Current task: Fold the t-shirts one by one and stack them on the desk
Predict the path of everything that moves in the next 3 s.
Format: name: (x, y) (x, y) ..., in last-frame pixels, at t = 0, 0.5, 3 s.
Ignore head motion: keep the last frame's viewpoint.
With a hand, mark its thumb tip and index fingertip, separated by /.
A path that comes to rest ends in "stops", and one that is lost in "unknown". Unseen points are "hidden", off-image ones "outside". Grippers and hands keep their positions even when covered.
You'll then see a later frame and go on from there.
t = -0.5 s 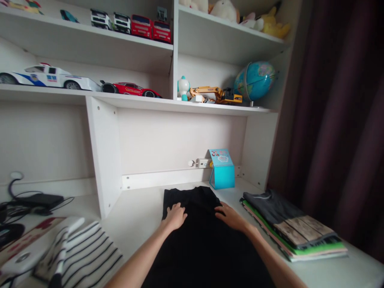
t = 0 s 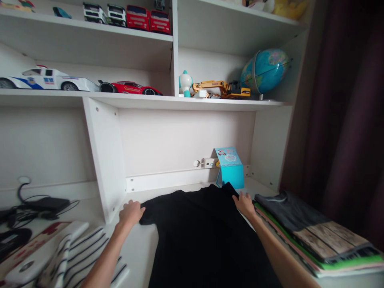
black printed t-shirt: (201, 236) (193, 230) (193, 230)
left hand: (144, 207)/(140, 210) (178, 212)/(170, 202) (176, 205)/(173, 198)
right hand: (234, 196)/(238, 191) (204, 205)/(207, 197) (171, 264)/(167, 238)

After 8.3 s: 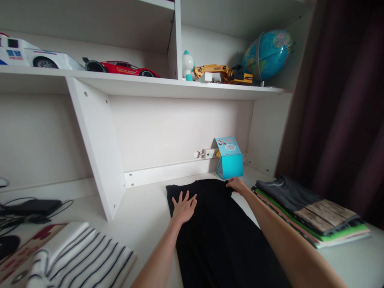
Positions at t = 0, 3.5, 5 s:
black printed t-shirt: (219, 236) (207, 246) hidden
left hand: (196, 199)/(196, 195) (222, 204)/(211, 192) unknown
right hand: (226, 179)/(228, 178) (241, 283)/(234, 263) unknown

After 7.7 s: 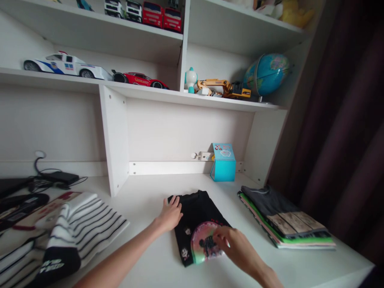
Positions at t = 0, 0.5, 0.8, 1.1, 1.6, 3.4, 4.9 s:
black printed t-shirt: (200, 226) (199, 219) (201, 219) (204, 219) (237, 218) (282, 210) (282, 210)
white striped t-shirt: (71, 236) (71, 236) (71, 236) (71, 236) (71, 236) (81, 234) (195, 257)
left hand: (183, 215)/(184, 206) (195, 213)/(190, 197) (183, 209)/(178, 200) (182, 216)/(183, 211) (216, 209)/(213, 192) (87, 200)/(82, 206) (201, 264)/(184, 274)
right hand: (219, 234)/(214, 239) (202, 211)/(205, 199) (214, 213)/(216, 203) (224, 218)/(223, 216) (255, 205)/(246, 200) (226, 203)/(223, 202) unknown

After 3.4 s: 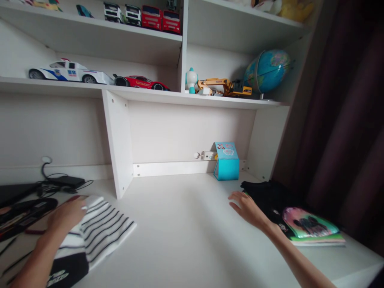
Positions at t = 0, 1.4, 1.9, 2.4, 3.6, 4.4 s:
white striped t-shirt: (90, 236) (203, 256) (195, 239) (189, 228) (192, 224) (192, 224)
left hand: (94, 203)/(90, 209) (212, 263)/(195, 273) unknown

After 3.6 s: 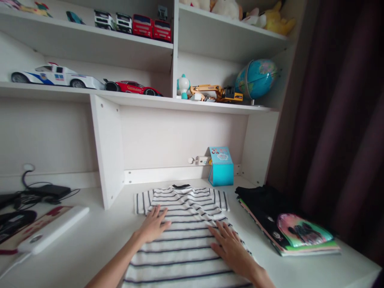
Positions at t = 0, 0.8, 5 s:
right hand: (213, 245)/(211, 228) (201, 204)/(203, 196) outside

